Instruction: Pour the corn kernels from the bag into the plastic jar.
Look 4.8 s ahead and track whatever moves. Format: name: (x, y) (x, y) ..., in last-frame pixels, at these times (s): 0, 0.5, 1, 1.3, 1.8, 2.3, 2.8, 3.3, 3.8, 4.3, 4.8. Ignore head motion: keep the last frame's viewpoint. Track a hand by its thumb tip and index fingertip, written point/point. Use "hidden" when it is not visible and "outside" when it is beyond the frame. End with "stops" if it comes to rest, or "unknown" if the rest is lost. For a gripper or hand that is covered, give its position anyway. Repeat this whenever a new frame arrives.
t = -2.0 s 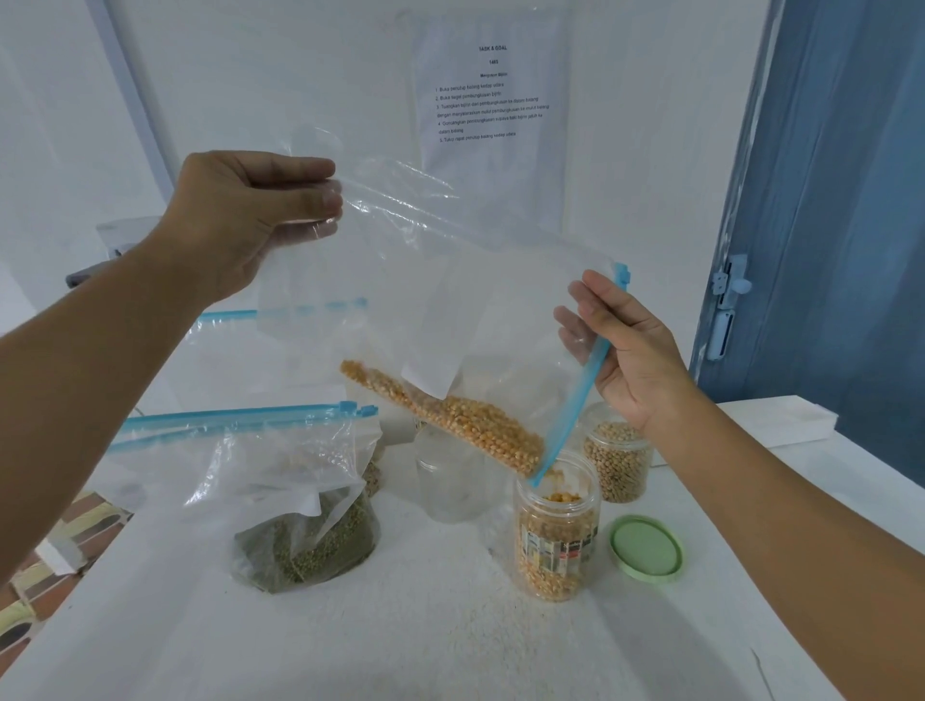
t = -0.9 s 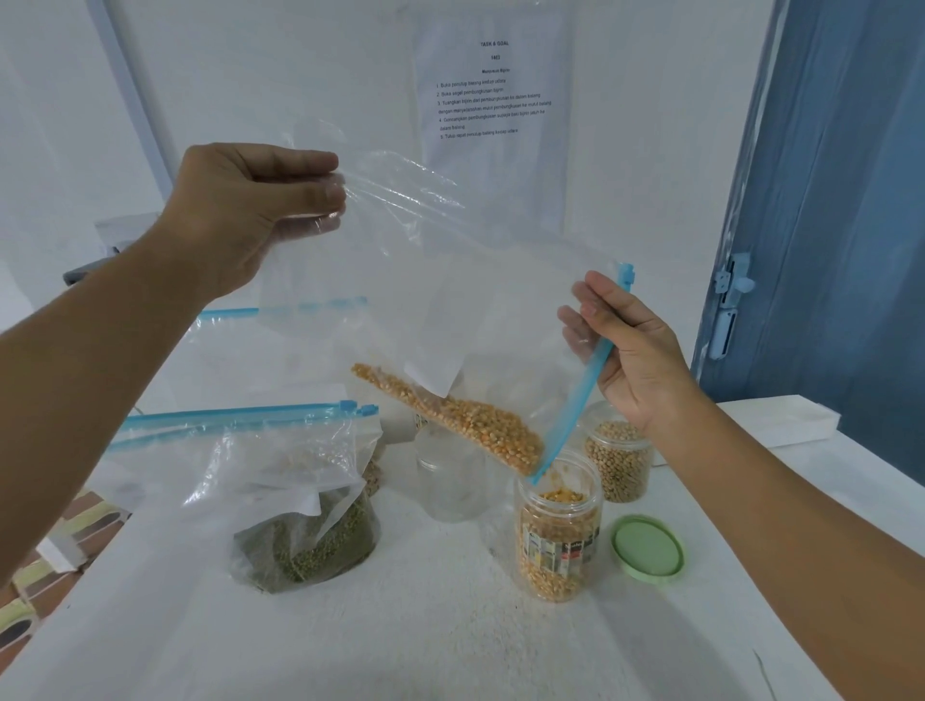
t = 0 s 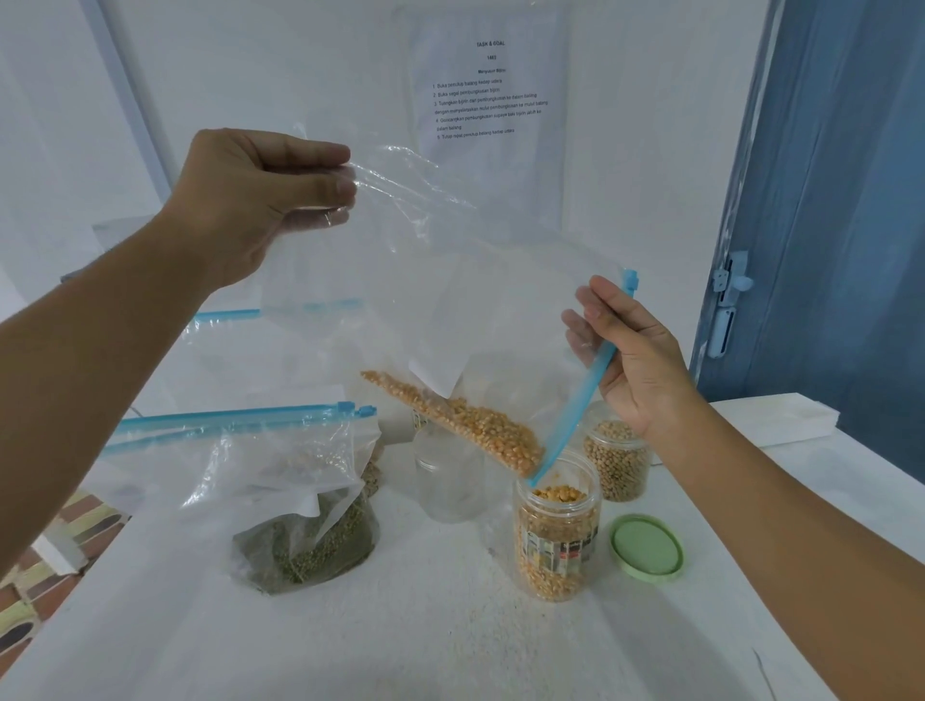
clear zip bag for corn kernels: (451, 311) (452, 315) (454, 316) (457, 319) (457, 329) (454, 335) (461, 335) (462, 332) (467, 329) (469, 332) (480, 323)
left hand: (349, 192)/(343, 162) (352, 198)/(346, 168) (354, 195)/(348, 165) (346, 205)/(352, 172) (346, 219)/(351, 194) (359, 238)/(373, 211) (377, 286)/(386, 244) (469, 427)/(471, 411) (459, 410)/(460, 396) (479, 394)/(458, 399) (460, 388)/(454, 391)
right hand: (586, 311)/(588, 286) (588, 312)/(588, 288) (589, 315)/(590, 289) (591, 317)/(592, 292) (592, 324)/(594, 298) (573, 358)/(565, 335) (570, 359)/(562, 332) (572, 360)/(565, 334) (577, 362)/(570, 335) (580, 361)/(571, 333) (588, 359)/(585, 333)

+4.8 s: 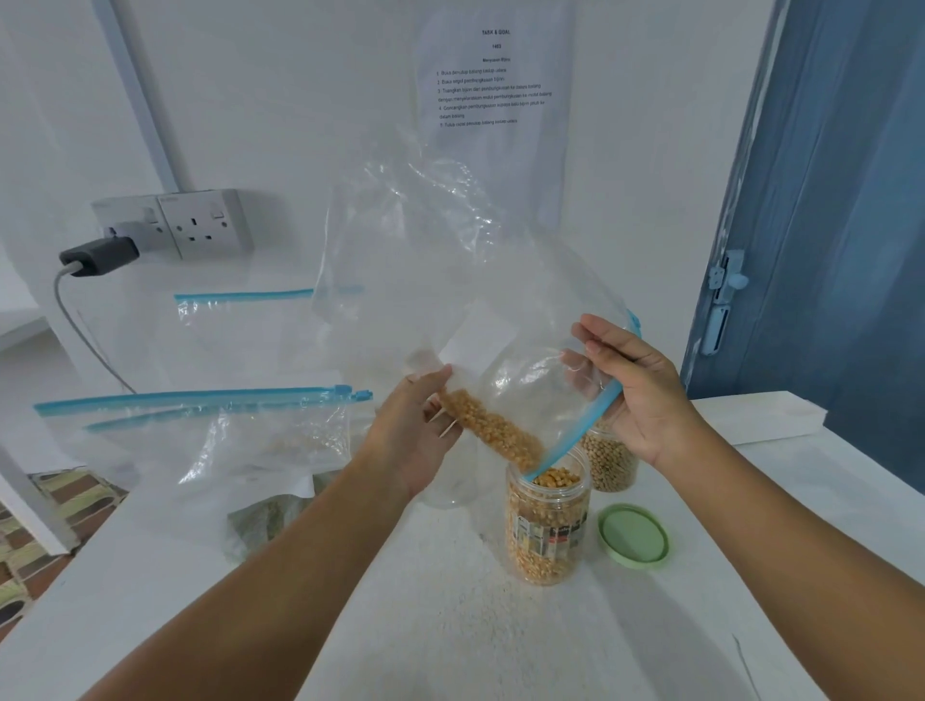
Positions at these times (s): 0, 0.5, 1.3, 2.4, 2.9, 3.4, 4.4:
clear zip bag for corn kernels: (477, 311) (501, 325) (517, 351) (543, 399) stops
left hand: (456, 375)/(450, 378) (452, 374)/(446, 360) (459, 388)/(467, 373) (531, 427)/(535, 389) (526, 417)/(540, 397) (534, 431)/(538, 397) (534, 439)/(532, 390)
right hand: (582, 350)/(581, 323) (604, 354)/(600, 328) (585, 393)/(582, 361) (576, 416)/(586, 370) (562, 438)/(583, 371) (561, 425)/(581, 373) (566, 424)/(589, 376)

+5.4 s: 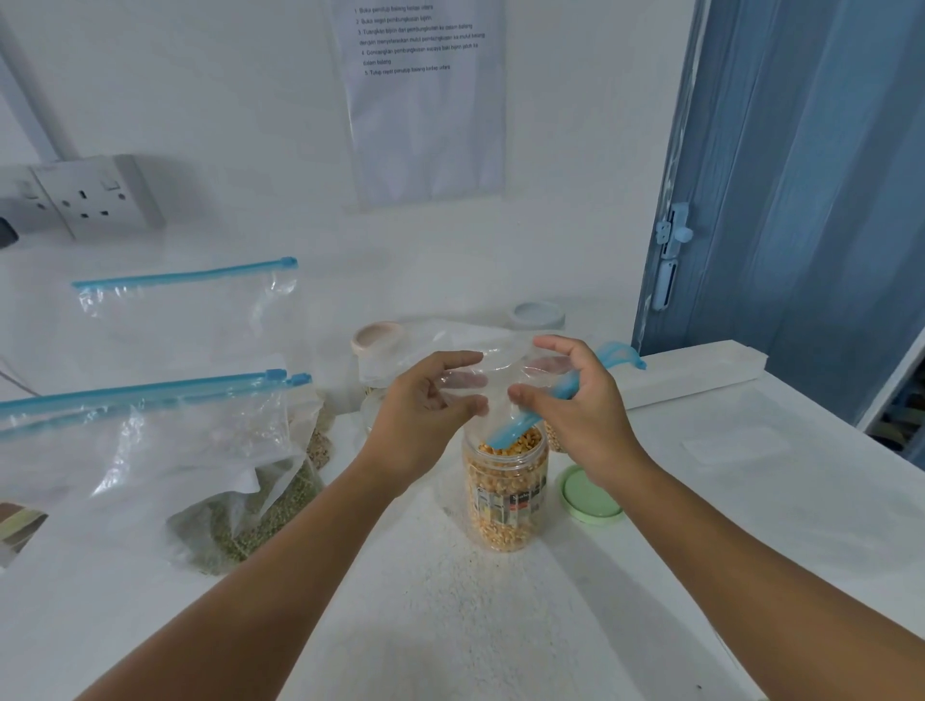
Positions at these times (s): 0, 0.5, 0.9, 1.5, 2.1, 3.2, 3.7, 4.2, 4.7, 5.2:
clear zip bag for corn kernels: (497, 370) (496, 368) (494, 368) (489, 346) (456, 407) (353, 429) (301, 402) (294, 440) (515, 398) (668, 422)
left hand: (484, 402)/(478, 359) (479, 400)/(477, 358) (480, 388)/(477, 359) (434, 337)/(448, 314) (397, 212)/(419, 276) (272, 266)/(281, 248) (179, 260)/(200, 229) (205, 276)/(218, 259) (404, 274)/(411, 238) (581, 315)/(578, 284)
right hand: (512, 384)/(537, 339) (510, 379)/(536, 336) (512, 383)/(530, 339) (559, 306)/(547, 270) (506, 297)/(481, 277) (458, 292)/(438, 287) (425, 310)/(419, 271) (412, 301)/(386, 302) (584, 289)/(556, 259) (714, 341)/(686, 318)

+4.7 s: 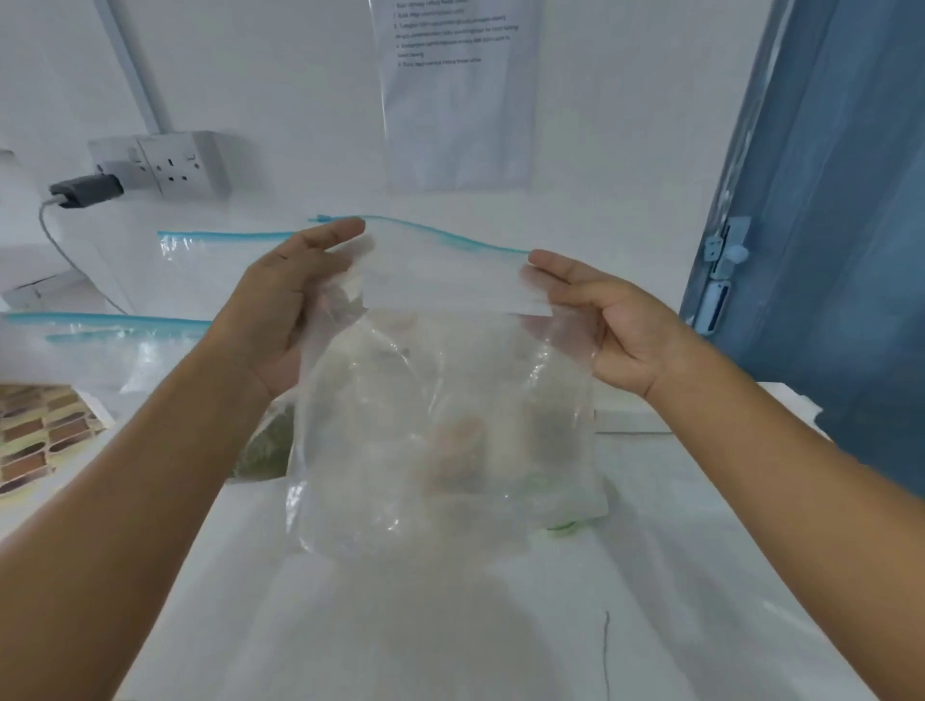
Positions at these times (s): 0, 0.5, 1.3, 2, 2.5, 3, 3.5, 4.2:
clear zip bag for corn kernels: (448, 390) (613, 450) (769, 581) (765, 582) (757, 563) (755, 567) (782, 570) (764, 577)
long white cardboard box: (701, 409) (701, 409) (701, 409) (709, 405) (729, 392) (719, 407) stops
left hand: (350, 258)/(361, 227) (541, 322)/(546, 291) (665, 494)/(669, 480) (645, 426)/(657, 408) (659, 399)/(670, 388) (687, 439)/(676, 402) (833, 639)/(764, 523) (819, 669)/(755, 537)
right hand: (546, 296)/(528, 263) (706, 376)/(683, 346) (822, 485)/(807, 476) (810, 487)/(799, 478) (808, 465)/(793, 452) (795, 452)/(784, 444) (795, 559)/(769, 506) (785, 582)/(772, 513)

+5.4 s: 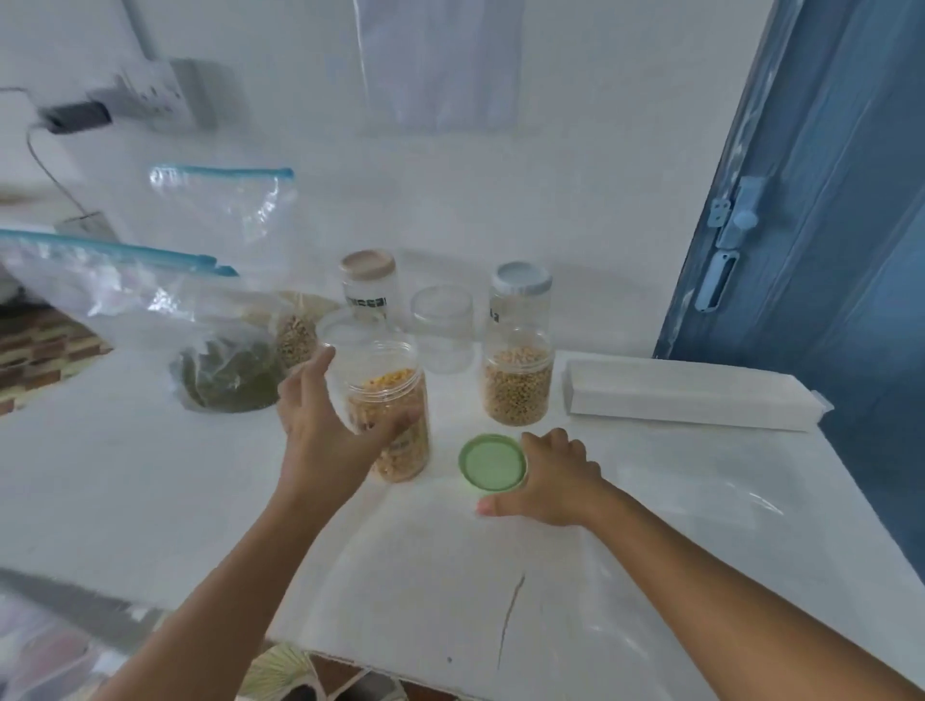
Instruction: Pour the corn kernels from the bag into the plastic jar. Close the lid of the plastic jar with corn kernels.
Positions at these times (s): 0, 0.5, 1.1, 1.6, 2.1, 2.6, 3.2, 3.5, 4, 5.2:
labelled plastic jar of corn: (387, 412) (388, 414) (393, 410) (413, 397) (423, 391) (427, 382) (432, 382) (431, 382) (433, 379) (427, 358)
green jar lid: (493, 463) (456, 420) (374, 352) (394, 339) (402, 330) (401, 323) (418, 328) (419, 327) (427, 328) (422, 309)
left hand: (415, 415)/(334, 353) (404, 409)/(364, 352) (402, 412)/(382, 352) (419, 401)/(397, 344) (426, 396)/(405, 339) (428, 380)/(412, 323) (430, 380)/(417, 326) (431, 381)/(417, 328) (433, 380)/(417, 327) (370, 373)/(348, 331)
right hand: (473, 511)/(521, 450) (448, 468)/(473, 390) (357, 386)/(375, 310) (376, 370)/(396, 325) (378, 363)/(399, 318) (372, 313)/(446, 343) (391, 330)/(437, 300) (377, 340)/(441, 311) (395, 345)/(440, 301) (365, 328)/(383, 297)

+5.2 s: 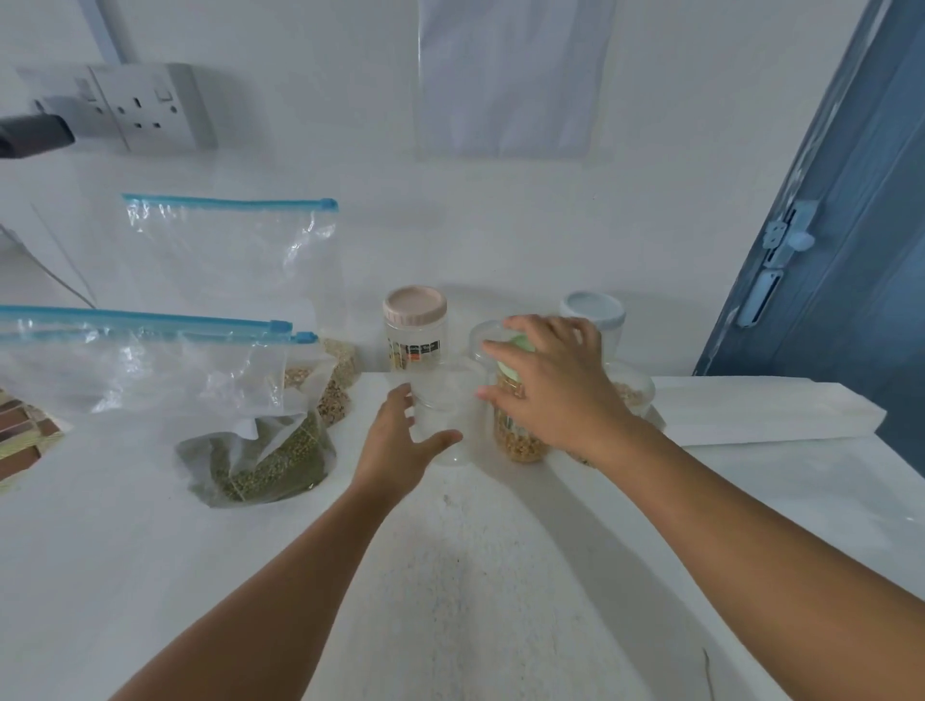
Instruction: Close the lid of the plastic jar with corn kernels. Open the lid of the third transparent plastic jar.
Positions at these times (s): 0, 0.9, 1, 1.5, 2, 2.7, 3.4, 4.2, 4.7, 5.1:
empty labelled plastic jar: (416, 344) (414, 344) (410, 342) (382, 384) (384, 425) (405, 477) (414, 484) (424, 492) (423, 482) (425, 481)
pink jar lid: (415, 305) (412, 303) (409, 303) (376, 338) (377, 375) (394, 418) (399, 427) (402, 419) (551, 479) (549, 536)
empty clear unlabelled container: (441, 413) (446, 408) (445, 406) (449, 408) (456, 401) hidden hidden hidden (452, 400) (452, 400)
left hand: (460, 434)/(415, 384) (432, 348)/(397, 316) (431, 346)/(395, 316) (402, 375)/(359, 351) (409, 419)/(338, 379) (438, 473)/(388, 404) (447, 483)/(399, 411) (455, 501)/(413, 425) (453, 506)/(407, 414) (455, 510)/(412, 415)
right hand: (478, 388)/(483, 348) (440, 407)/(425, 373) (442, 405)/(429, 373) (446, 406)/(431, 374) (474, 400)/(442, 379) (370, 451)/(406, 392) (396, 465)/(386, 387) (400, 471)/(374, 378) (529, 513)/(561, 440) (550, 581)/(573, 504)

